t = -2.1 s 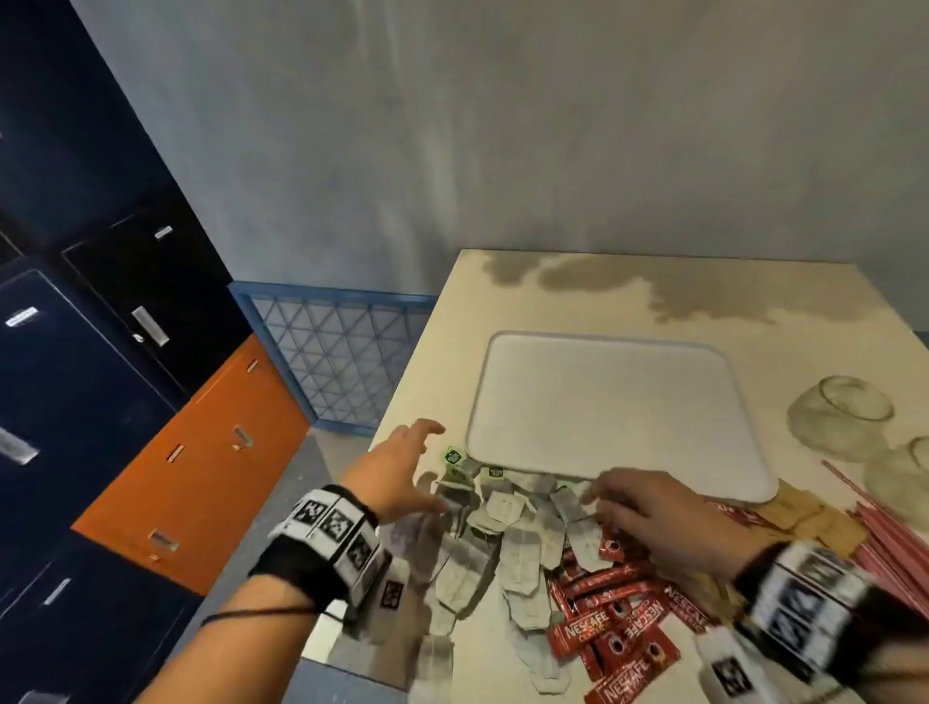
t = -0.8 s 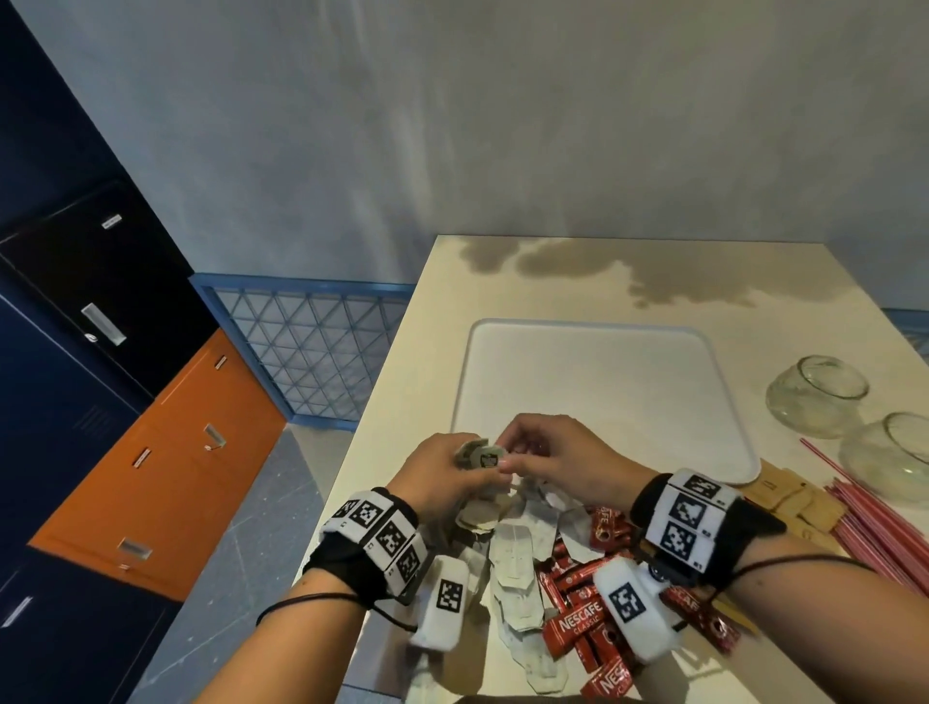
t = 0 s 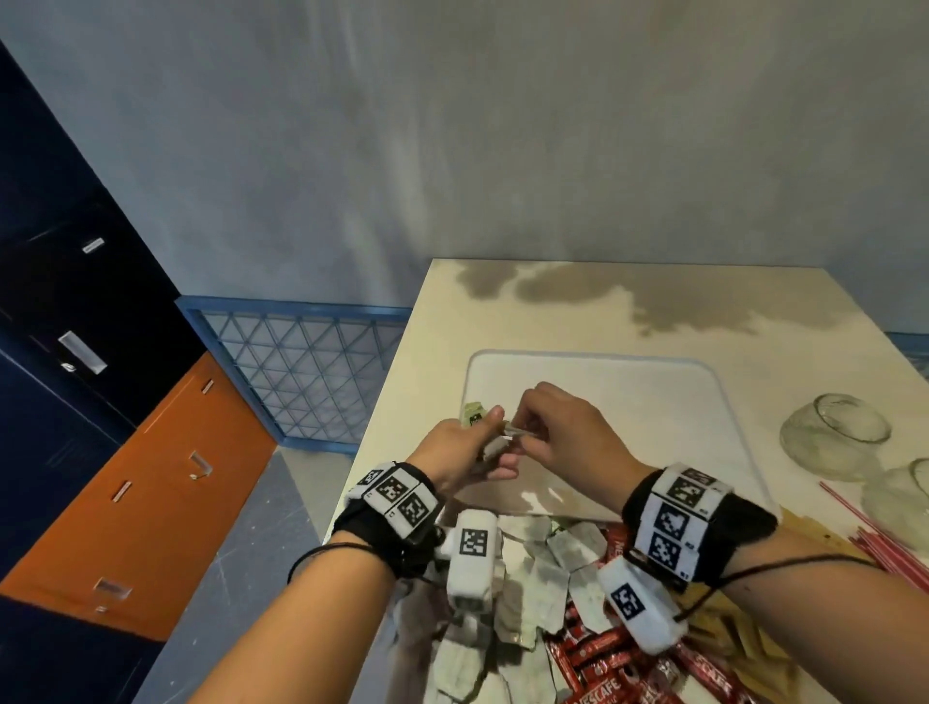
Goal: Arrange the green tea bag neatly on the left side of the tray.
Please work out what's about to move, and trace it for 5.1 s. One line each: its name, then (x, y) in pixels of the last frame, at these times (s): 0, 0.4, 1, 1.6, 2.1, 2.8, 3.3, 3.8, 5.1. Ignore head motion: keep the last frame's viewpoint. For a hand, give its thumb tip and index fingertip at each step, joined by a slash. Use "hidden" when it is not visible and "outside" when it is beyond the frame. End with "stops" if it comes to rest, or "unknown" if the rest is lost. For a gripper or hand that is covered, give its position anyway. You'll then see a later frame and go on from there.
green-tagged tea bag: hidden (497, 383) (481, 354) (494, 351) stops
green-tagged tea bag: hidden hidden hidden (496, 371) (512, 357) (517, 355) stops
green-tagged tea bag: hidden hidden hidden hidden hidden (501, 358) (532, 378) (525, 355) (550, 356)
green-tagged tea bag: hidden hidden hidden hidden hidden hidden hidden (457, 364) (484, 361)
bunch of tea bags: (483, 430) (474, 379) (445, 365) (463, 357) (461, 356) (473, 354) (463, 367) hidden hidden
left hand: (504, 409)/(516, 438) (497, 384)/(495, 391) (455, 373)/(462, 371) (487, 360)/(487, 369) (468, 356)/(479, 364) (508, 358)/(504, 359) (461, 370)/(478, 363) (467, 367)/(474, 363) (477, 374)/(486, 356)
right hand: (520, 440)/(521, 429) (506, 378)/(508, 384) (495, 343)/(493, 350) (497, 352)/(497, 359) (525, 350)/(521, 354) (502, 340)/(498, 343) (542, 364)/(539, 371) (533, 342)/(531, 347) (559, 345)/(557, 342)

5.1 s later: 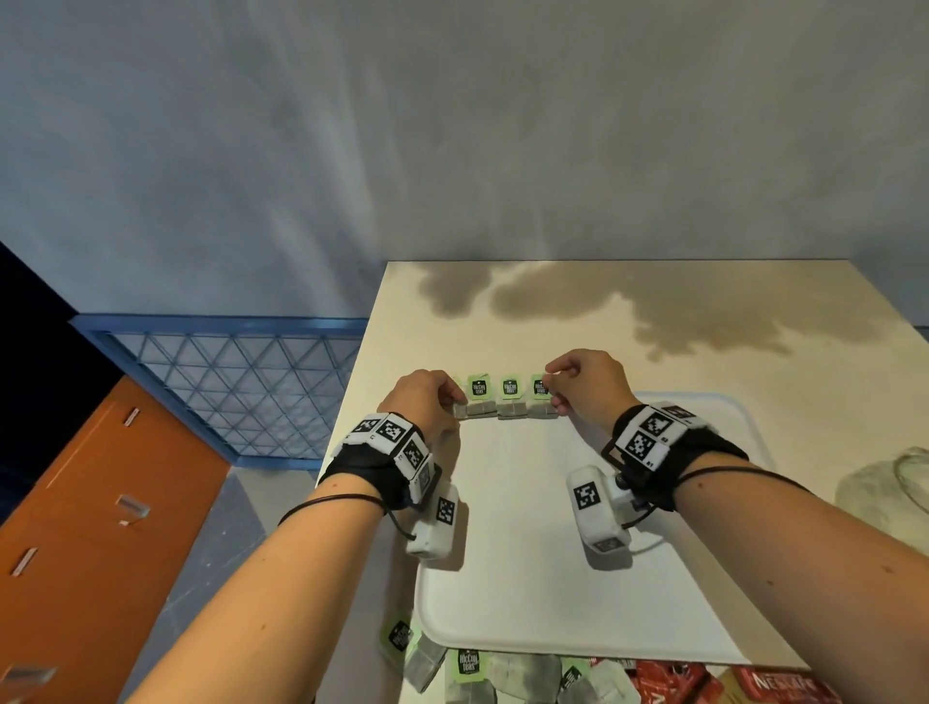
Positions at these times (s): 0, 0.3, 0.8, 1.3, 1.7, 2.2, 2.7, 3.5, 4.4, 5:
green-tagged tea bag: (459, 401) (451, 383) stops
green-tagged tea bag: hidden hidden hidden hidden hidden hidden (553, 546) (455, 415) stops
green-tagged tea bag: hidden hidden hidden hidden hidden hidden hidden hidden (495, 480) (487, 414)
bunch of tea bags: hidden hidden outside outside (489, 684) (550, 688) (498, 546) (412, 453) (428, 433) (430, 436)
left hand: (450, 426)/(461, 403) (465, 467)/(452, 433) outside/(420, 687) outside (477, 625)/(460, 595) outside/(581, 666) (517, 550)/(512, 541) (419, 449)/(419, 451) (437, 446)/(451, 446) (440, 431)/(444, 436)
right hand: (553, 382)/(550, 378) (533, 450)/(531, 440) outside outside (521, 679)/(519, 666) (555, 668)/(566, 662) (571, 505)/(565, 514) (479, 393)/(470, 405) (503, 454)/(508, 453) (504, 387)/(515, 378)

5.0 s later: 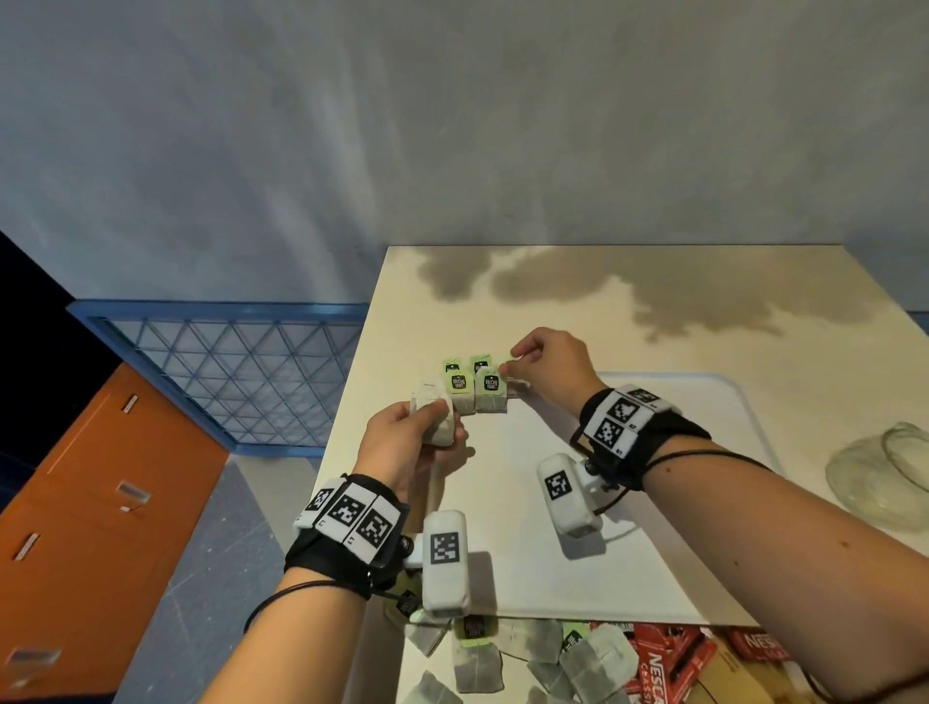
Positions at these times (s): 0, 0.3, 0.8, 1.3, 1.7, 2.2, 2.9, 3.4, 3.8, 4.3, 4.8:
green-tagged tea bag: (543, 375) (542, 376) (548, 419) (519, 388) hidden hidden hidden hidden hidden (520, 388) (520, 388)
green-tagged tea bag: hidden hidden hidden hidden (476, 401) (478, 401) (477, 426) (457, 401) (457, 397) stops
green-tagged tea bag: hidden hidden hidden hidden hidden hidden hidden hidden hidden (486, 399) (508, 427)
bunch of tea bags: (434, 414) (438, 423) (439, 407) (437, 412) (463, 405) (433, 407) (391, 409) (390, 416) (447, 402) hidden hidden
left hand: (443, 409)/(447, 414) (451, 408)/(461, 424) (447, 429)/(464, 418) (451, 423)/(456, 409) (495, 407)/(498, 404) (504, 417)/(500, 432) (410, 409)/(424, 422) (388, 423)/(410, 421) (459, 407)/(467, 416) (510, 417)/(508, 433) (450, 419)/(461, 431)
right hand: (506, 367)/(516, 359) (544, 362)/(551, 366) (550, 405)/(561, 406) (517, 378)/(532, 362) (495, 401)/(504, 403) (501, 392)/(510, 411) (479, 417)/(486, 419) (465, 383)/(473, 375) (481, 400)/(496, 414) (527, 400)/(507, 411) (521, 410)/(525, 417)

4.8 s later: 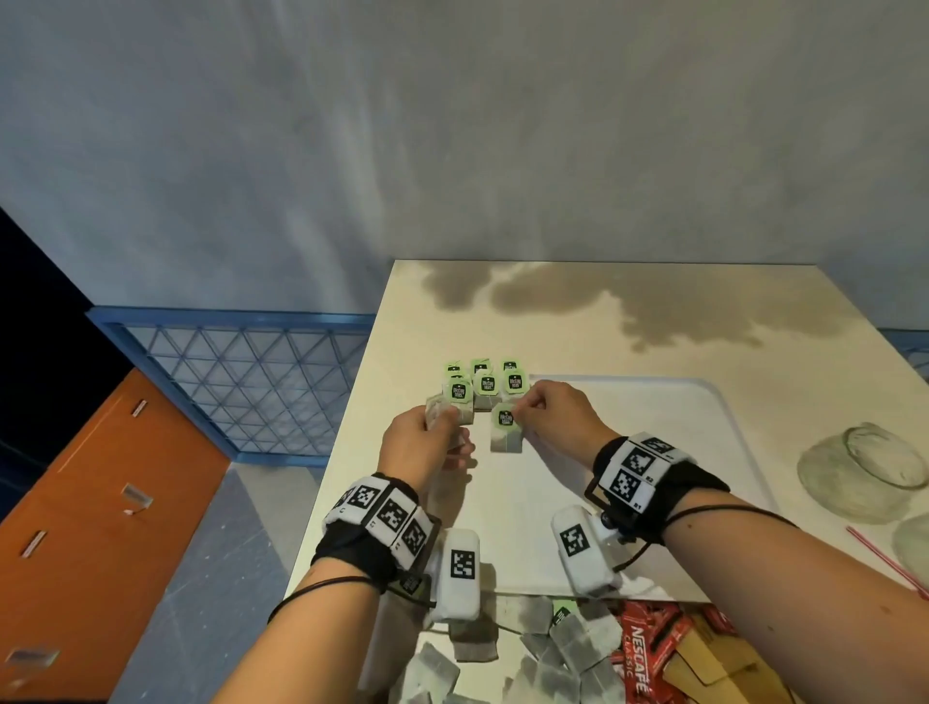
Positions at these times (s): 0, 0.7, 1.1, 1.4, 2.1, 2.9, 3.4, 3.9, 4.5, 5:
green-tagged tea bag: (505, 427) (486, 400) stops
green-tagged tea bag: (440, 411) (454, 421) (496, 418) (513, 433) (516, 399) (513, 388) stops
bunch of tea bags: hidden hidden hidden hidden hidden hidden outside (563, 623) (459, 581) (527, 582)
left hand: (452, 414)/(461, 426) (442, 412)/(448, 420) (511, 425)/(496, 410) (506, 430)/(517, 435) (449, 412)/(460, 401) (485, 632)/(476, 626) outside/(492, 688) (604, 657)/(559, 549) (518, 585)/(513, 589) (573, 631)/(553, 587)
right hand: (517, 408)/(520, 414) (476, 380)/(486, 381) (506, 401)/(513, 411) (523, 414)/(532, 412) (532, 391)/(536, 396) (538, 660)/(518, 625) outside/(527, 700) (572, 637)/(577, 632) (610, 667)/(576, 619) (578, 642)/(588, 624)

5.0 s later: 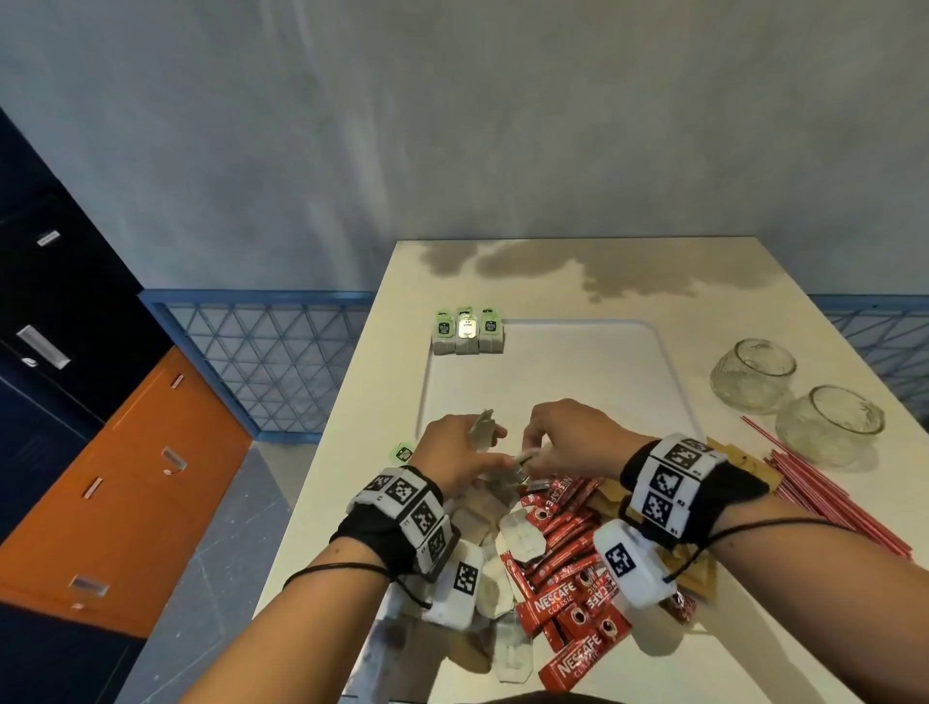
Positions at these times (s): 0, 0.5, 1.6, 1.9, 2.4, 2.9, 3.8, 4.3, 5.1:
green-tagged tea bag: (523, 466) (485, 402) (449, 343) (439, 328) stops
green-tagged tea bag: hidden hidden (427, 347) (461, 336) (469, 336) (476, 361) (466, 338) stops
green-tagged tea bag: hidden hidden hidden hidden hidden hidden (442, 331) (461, 313) (491, 336)
bunch of tea bags: (483, 430) (419, 383) (407, 346) (411, 334) (441, 319) (425, 354) (437, 340) hidden hidden
left hand: (514, 458)/(504, 437) (457, 391)/(454, 401) (428, 349)/(430, 354) (443, 339)/(437, 350) (469, 326)/(466, 332) (452, 353)/(455, 367) (455, 350)/(460, 355) (481, 341)/(483, 352) (429, 358)/(449, 360)
right hand: (519, 470)/(528, 461) (491, 382)/(493, 387) (432, 323)/(436, 321) (456, 321)/(466, 330) (480, 326)/(467, 325) (478, 347)/(481, 350) (454, 339)/(463, 344) (477, 323)/(485, 337) (505, 339)/(504, 339)

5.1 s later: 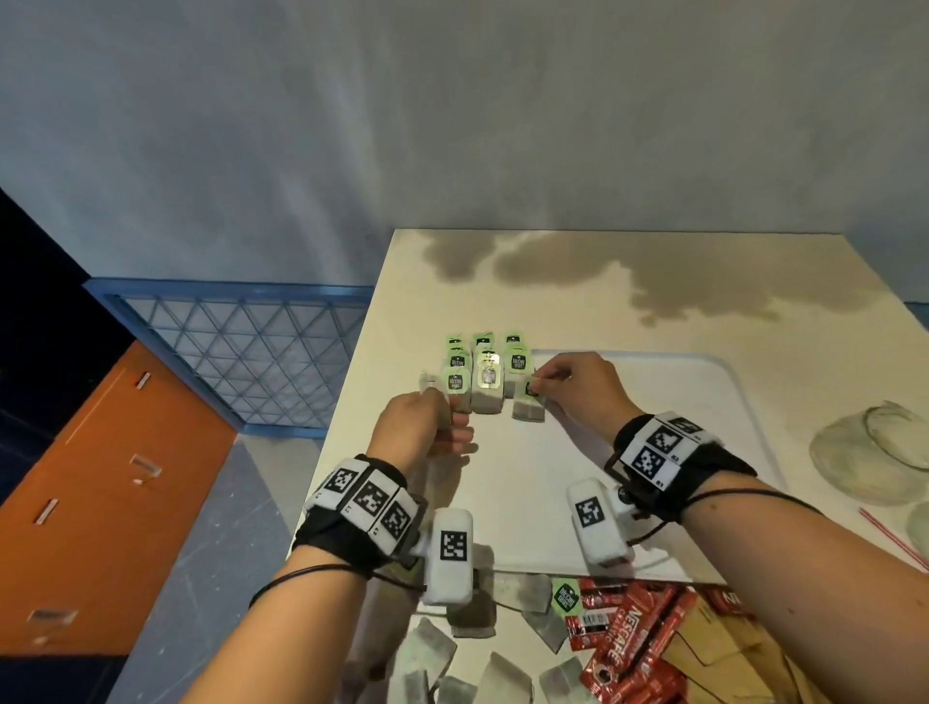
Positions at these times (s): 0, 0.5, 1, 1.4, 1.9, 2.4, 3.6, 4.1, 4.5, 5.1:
green-tagged tea bag: (528, 399) (518, 386) hidden hidden hidden hidden (536, 452) stops
green-tagged tea bag: (433, 386) (446, 396) (489, 402) (478, 418) (453, 399) (448, 405) (461, 461) stops
bunch of tea bags: hidden hidden hidden hidden hidden hidden (473, 630) (519, 654) (496, 645) (523, 645)
left hand: (440, 420)/(466, 418) (443, 395)/(451, 406) (514, 407)/(476, 383) (470, 404)/(465, 404) (444, 423)/(438, 409) (442, 434)/(432, 416) (480, 635)/(454, 620) (470, 650)/(435, 615) (478, 638)/(478, 585) (446, 575)/(432, 572)
right hand: (540, 387)/(539, 387) (513, 359)/(521, 350) (494, 371)/(500, 384) (483, 394)/(484, 384) (463, 384)/(467, 389) (465, 396)/(472, 378) (473, 636)/(478, 622) (521, 634)/(527, 625) (492, 657)/(509, 651) (524, 627)/(525, 617)

